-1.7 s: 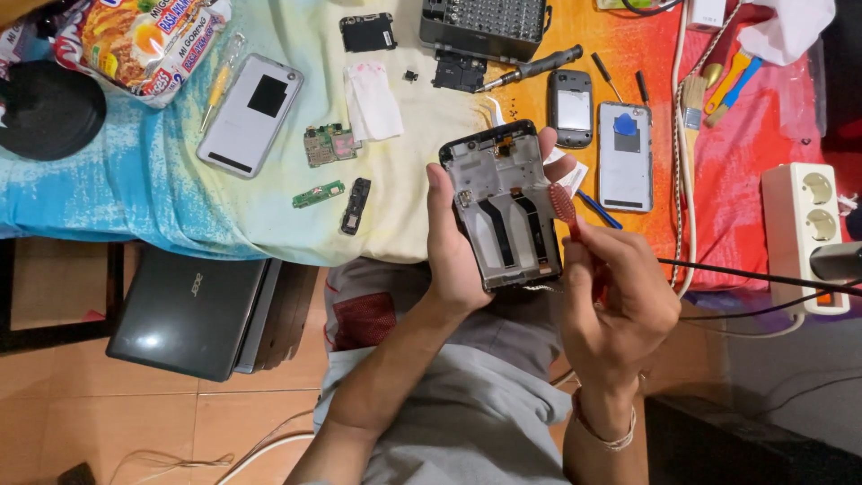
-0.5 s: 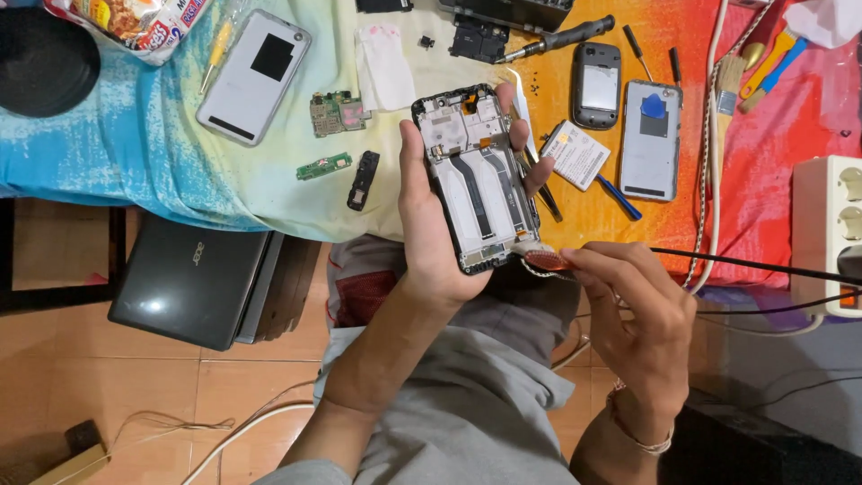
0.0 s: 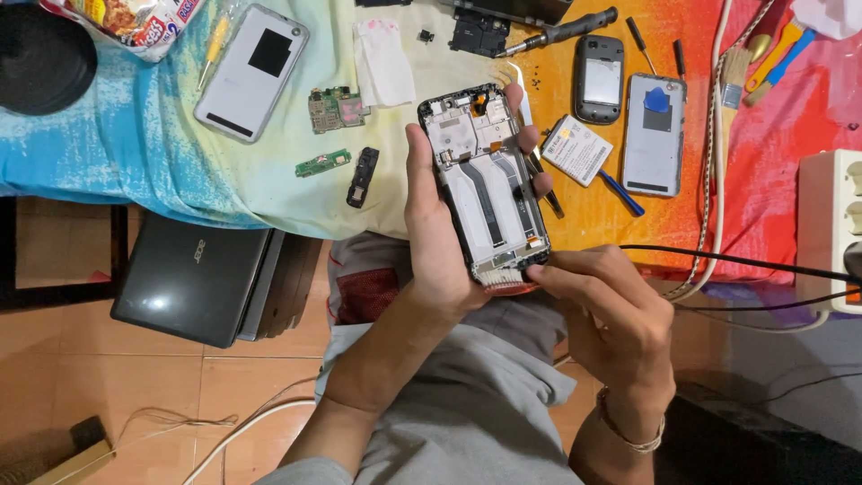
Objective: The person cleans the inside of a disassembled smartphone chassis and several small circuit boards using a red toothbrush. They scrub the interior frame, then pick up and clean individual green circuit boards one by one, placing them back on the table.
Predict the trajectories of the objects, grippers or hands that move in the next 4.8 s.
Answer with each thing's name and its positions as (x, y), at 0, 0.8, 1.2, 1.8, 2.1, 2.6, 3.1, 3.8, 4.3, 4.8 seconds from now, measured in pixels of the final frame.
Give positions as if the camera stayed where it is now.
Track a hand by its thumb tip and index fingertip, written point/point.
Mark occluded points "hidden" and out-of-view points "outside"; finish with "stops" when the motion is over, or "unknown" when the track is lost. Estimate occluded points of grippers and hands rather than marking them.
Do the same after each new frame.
open smartphone chassis: (483, 179) (492, 182) (501, 184) (487, 188) (484, 187) (481, 185) (475, 184) (488, 201) (478, 219) (502, 243)
red toothbrush: (524, 284) (562, 282) (519, 292) (577, 279) (575, 271) (543, 283) (523, 292) (533, 286) (528, 291) (548, 312)
left hand: (413, 127)/(513, 95) (430, 116)/(538, 96) (440, 122)/(546, 95) (427, 123)/(514, 108) (425, 122)/(522, 109) (421, 128)/(531, 107) (416, 139)/(512, 114) (437, 237)/(472, 183) (426, 270)/(439, 198) (478, 311)/(478, 234)
right hand: (563, 274)/(536, 273) (575, 273)/(569, 271) (538, 291)/(531, 282) (589, 280)/(585, 271) (589, 264)/(581, 256) (564, 272)/(546, 266) (543, 287)/(529, 276) (541, 293)/(540, 283) (536, 296)/(538, 287) (548, 308)/(553, 298)

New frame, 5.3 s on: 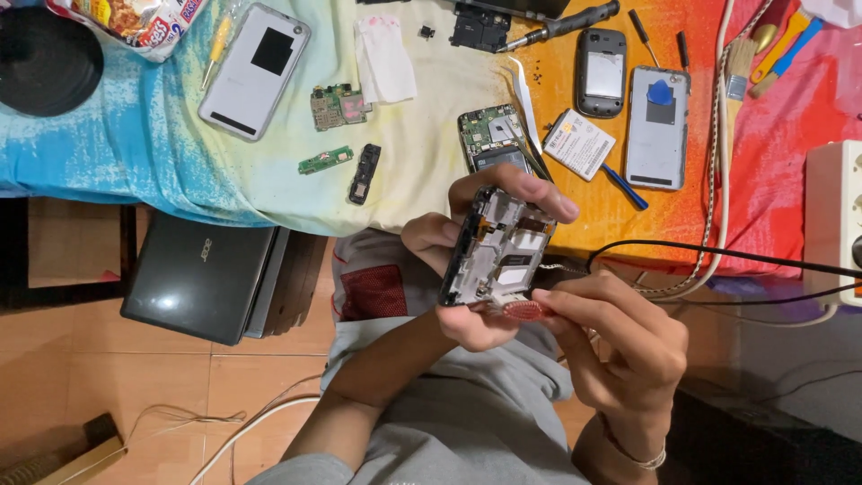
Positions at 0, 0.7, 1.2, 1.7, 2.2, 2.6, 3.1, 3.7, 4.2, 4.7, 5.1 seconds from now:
open smartphone chassis: (500, 252) (501, 232) (509, 232) (503, 221) (533, 220) (564, 227) (565, 233) (538, 226) (526, 212) (496, 189) (554, 233)
red toothbrush: (539, 311) (566, 298) (551, 290) (537, 293) (541, 291) (573, 289) (633, 253) (634, 262) (589, 262) (578, 268) (622, 237)
left hand: (436, 306)/(467, 239) (432, 276)/(467, 208) (439, 264)/(470, 198) (437, 253)/(512, 187) (479, 257)/(514, 203) (550, 312)/(570, 213) (580, 306)/(592, 215) (536, 175)/(554, 159) (495, 136)/(551, 147) (424, 115)/(534, 130) (528, 155)/(565, 157)
right hand: (546, 311)/(541, 297) (577, 297)/(574, 291) (558, 292)/(555, 285) (548, 296)/(539, 288) (550, 292)/(555, 284) (577, 288)/(581, 282) (626, 259)/(638, 252) (627, 267)/(633, 258) (585, 274)/(591, 262) (575, 279)/(576, 267) (615, 246)/(618, 236)

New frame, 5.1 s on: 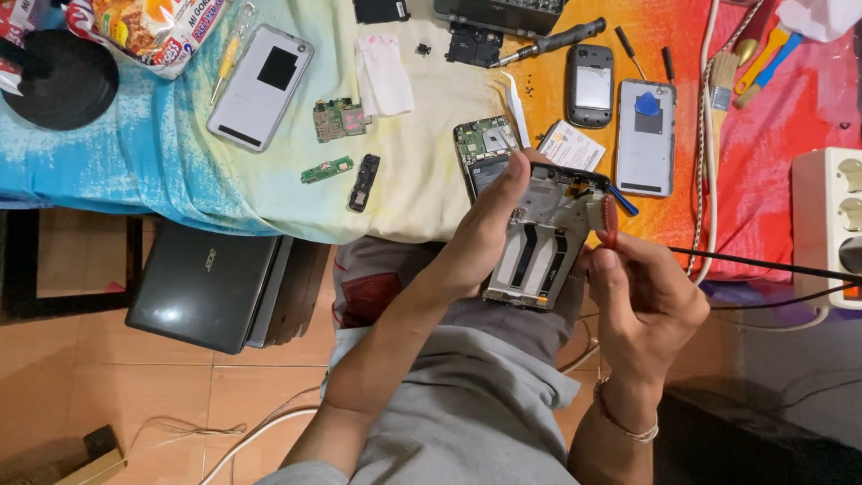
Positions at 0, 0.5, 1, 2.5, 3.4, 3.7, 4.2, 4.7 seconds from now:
open smartphone chassis: (545, 236) (531, 258) (526, 261) (472, 184) (511, 225) (512, 227) (394, 174) (375, 176)
red toothbrush: (612, 240) (604, 235) (580, 239) (554, 256) (574, 237) (573, 222) (507, 207) (438, 143)
left hand: (518, 161)/(556, 164) (552, 183)/(588, 208) (537, 178)/(584, 217) (415, 148)/(421, 136) (473, 147)/(538, 150) (490, 151)/(563, 151) (332, 110)/(386, 81) (334, 109)/(383, 92)
right hand: (605, 248)/(608, 239) (598, 244)/(604, 232) (581, 247)/(584, 238) (558, 267)/(559, 254) (568, 245)/(573, 240) (572, 231)/(574, 220) (513, 221)/(513, 192) (444, 172)/(426, 128)

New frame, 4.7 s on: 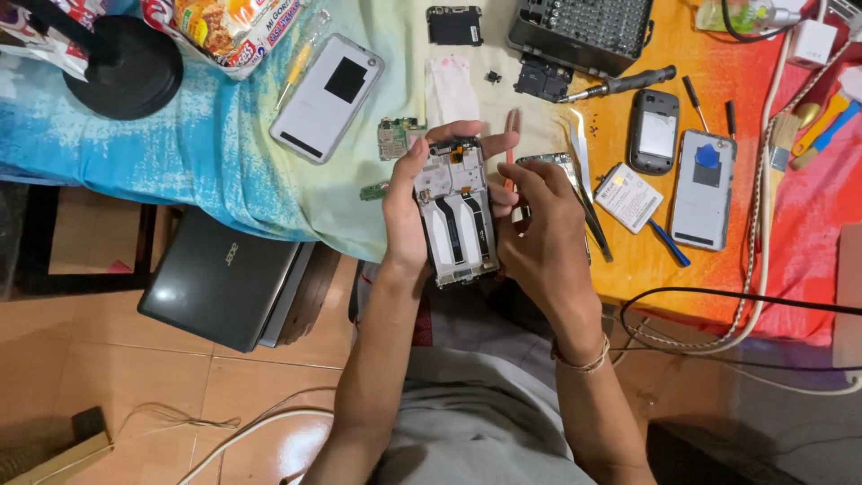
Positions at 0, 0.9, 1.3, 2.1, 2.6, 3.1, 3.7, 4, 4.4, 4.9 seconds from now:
open smartphone chassis: (455, 212) (523, 214) (551, 211) (465, 200) (470, 199) (465, 188) stops
narrow green circuit board: (373, 191) (373, 191) (373, 191) (373, 191) (373, 191) (373, 191) (373, 191) (381, 187) (381, 186) (392, 189)
narrow black speaker module: (429, 209) (429, 209) (426, 208) (420, 207) (413, 209) (445, 209) (432, 208) (413, 211) (394, 204) (393, 208)
left hand: (426, 142)/(477, 130) (463, 155)/(528, 135) (496, 189)/(486, 134) (422, 226)/(417, 181) (408, 222)/(405, 185) (427, 217)/(423, 191) (375, 199)/(369, 167) (364, 195)/(366, 167) (364, 198)/(363, 167) (371, 196)/(359, 169)
right hand: (515, 210)/(503, 165) (507, 289)/(584, 200) (527, 274)/(593, 201) (434, 240)/(490, 185) (434, 234)/(497, 183) (491, 225)/(486, 188) (463, 220)/(455, 203) (458, 212)/(442, 209) (437, 206)/(422, 208) (428, 207)/(418, 209)

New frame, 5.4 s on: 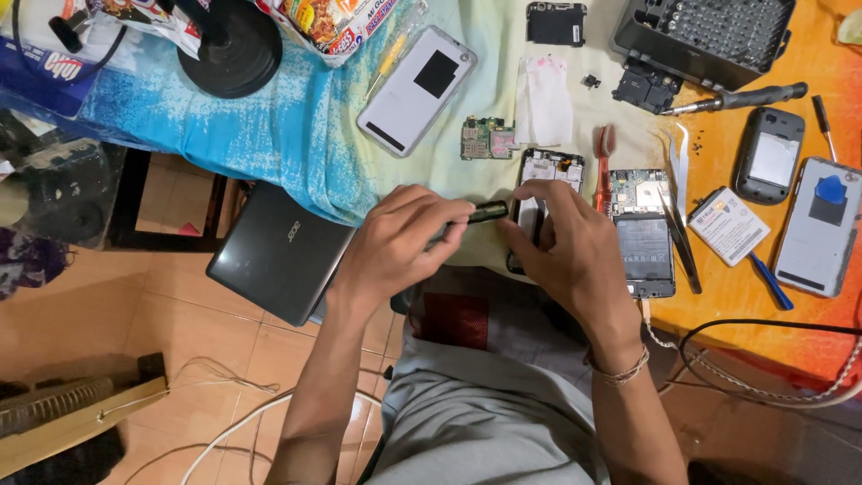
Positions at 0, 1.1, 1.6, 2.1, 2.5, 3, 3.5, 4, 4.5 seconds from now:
narrow green circuit board: (481, 209) (477, 209) (501, 204) (598, 266) (644, 300) (645, 331) (635, 334) (649, 337) (631, 331)
left hand: (456, 216)/(473, 212) (462, 218)/(469, 205) (483, 208)/(484, 202) (573, 251)/(552, 226) (628, 329)/(610, 274) (635, 350)/(635, 301) (624, 344)/(614, 292) (631, 377)/(639, 287) (609, 363)/(626, 273)
right hand: (506, 222)/(519, 191) (496, 218)/(495, 210) (523, 205)/(519, 200) (608, 269)/(629, 242) (642, 304)/(669, 273) (628, 347)/(658, 318) (630, 381)/(657, 339) (617, 384)/(652, 355) (613, 378)/(640, 347)

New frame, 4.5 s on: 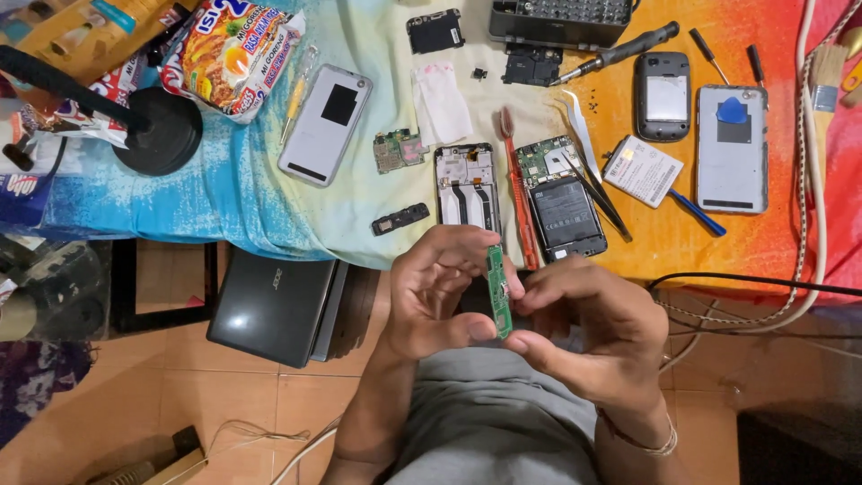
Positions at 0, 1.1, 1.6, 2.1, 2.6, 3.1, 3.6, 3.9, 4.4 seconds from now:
narrow green circuit board: (500, 291) (513, 308) stops
left hand: (495, 326)/(492, 240) (505, 370)/(523, 256) (500, 364)/(518, 259) (498, 364)/(518, 261) (496, 362)/(520, 259) stops
right hand: (509, 339)/(529, 304) (514, 365)/(583, 258) (510, 353)/(527, 316) (505, 354)/(525, 318) (506, 354)/(550, 299) (511, 347)/(548, 293) (510, 341)/(545, 294) stops

